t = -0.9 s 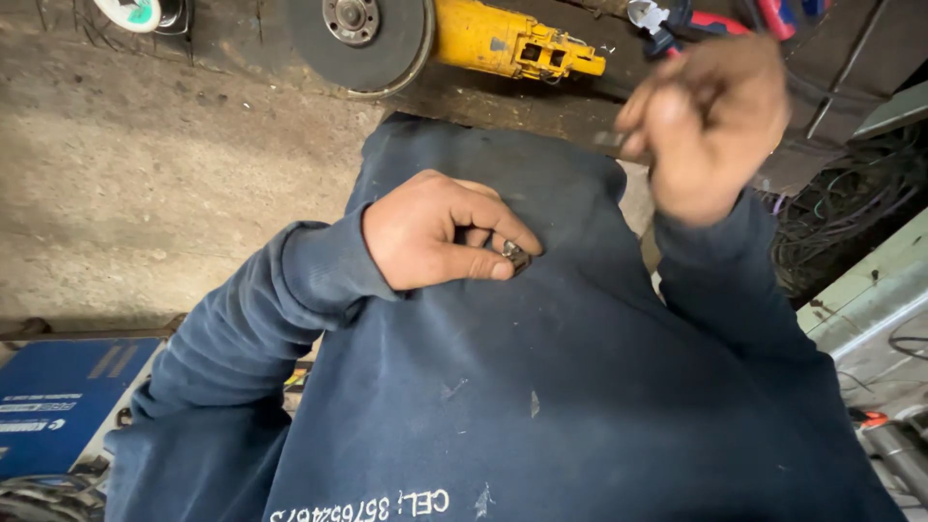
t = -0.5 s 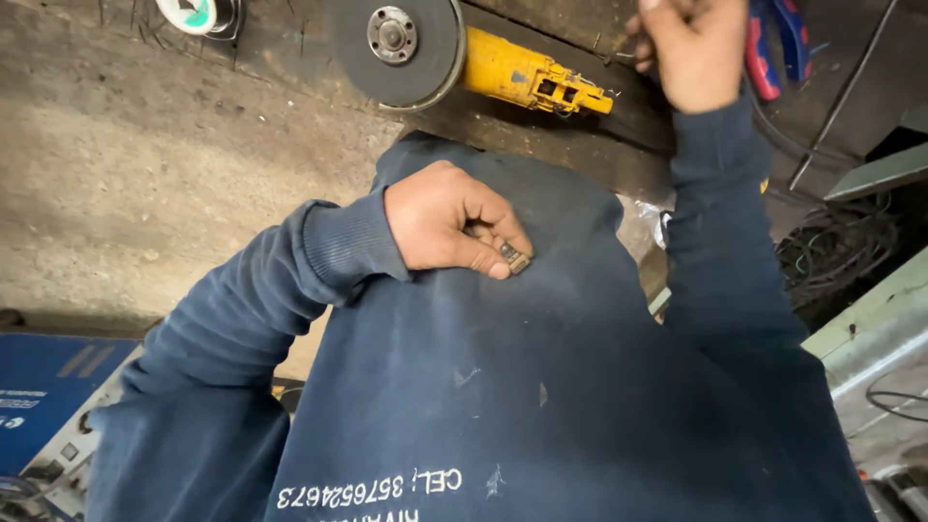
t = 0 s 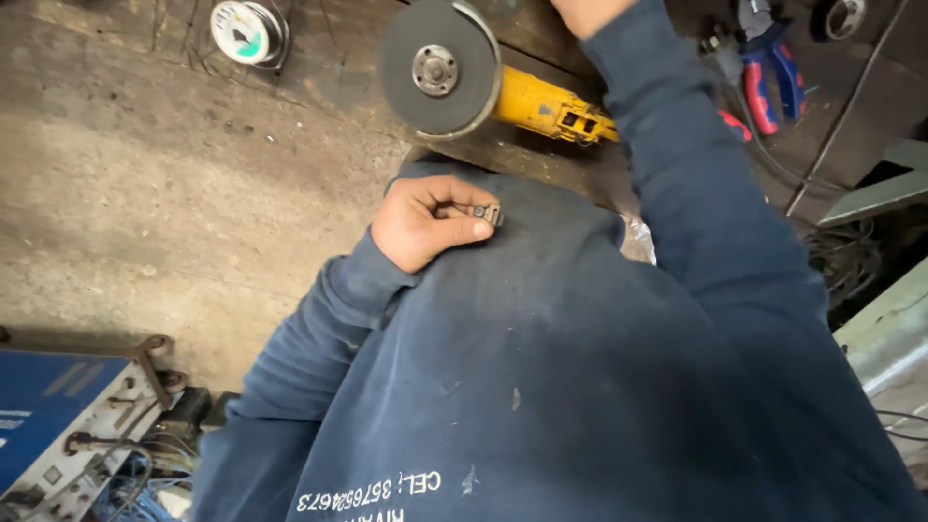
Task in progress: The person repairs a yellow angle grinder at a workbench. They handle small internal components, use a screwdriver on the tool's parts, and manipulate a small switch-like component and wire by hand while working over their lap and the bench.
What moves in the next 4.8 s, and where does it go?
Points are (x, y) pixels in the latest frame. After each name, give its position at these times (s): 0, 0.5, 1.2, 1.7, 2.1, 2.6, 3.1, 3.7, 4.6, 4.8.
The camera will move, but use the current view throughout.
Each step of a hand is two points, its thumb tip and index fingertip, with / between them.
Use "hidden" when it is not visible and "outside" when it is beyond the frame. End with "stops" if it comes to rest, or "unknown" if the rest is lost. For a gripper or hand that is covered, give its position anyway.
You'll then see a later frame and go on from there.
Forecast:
small metal brush holder: (489, 215) (489, 198) (524, 209) (518, 201) (519, 203) (519, 202) (525, 204) (529, 213) (530, 209) (534, 218)
carbon brush with blue wire: hidden hidden (547, 232) (525, 230) (530, 226) (517, 229) (518, 229) (523, 226) (528, 219) (531, 230)
left hand: (483, 231)/(490, 211) (489, 217)/(491, 191) (518, 224)/(524, 200) (512, 217)/(517, 195) (513, 219)/(520, 198) (512, 218)/(520, 195) (515, 219)/(527, 194) (519, 230)/(530, 202) stops

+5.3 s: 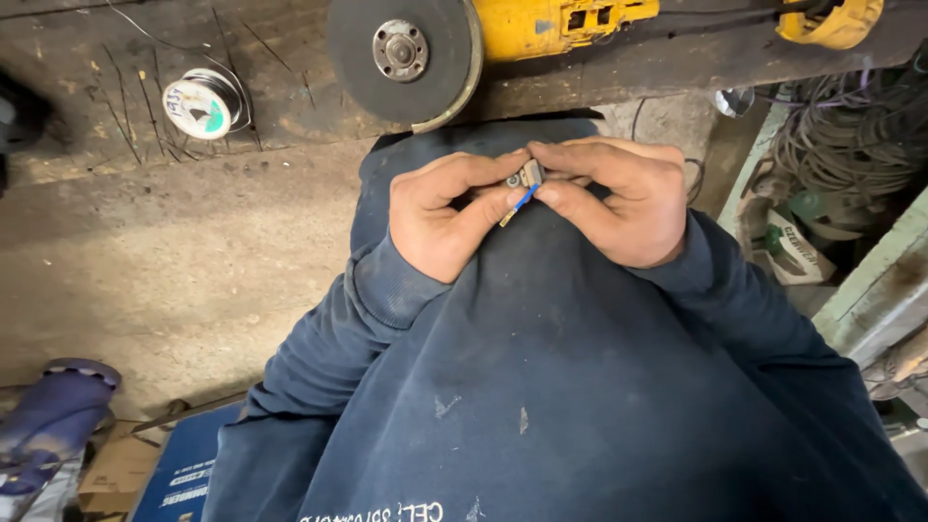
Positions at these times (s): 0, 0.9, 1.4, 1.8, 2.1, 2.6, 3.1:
small metal brush holder: (528, 175) (527, 177) (525, 176) (528, 178) (531, 187) (537, 202) (535, 193)
carbon brush with blue wire: (526, 196) (532, 212) (545, 175) (541, 187) (541, 207) (548, 220) (536, 178)
left hand: (518, 195)/(517, 160) (519, 191)/(509, 169) (520, 196)/(512, 172) (519, 196)/(513, 169) (517, 198)/(511, 173) (523, 211)/(518, 196) (525, 210)/(512, 193)
right hand: (546, 185)/(544, 146) (538, 200)/(536, 177) (546, 175)/(553, 154) (554, 177)/(547, 145) (546, 195)/(543, 155) (541, 213)/(546, 180) (549, 199)/(538, 162)

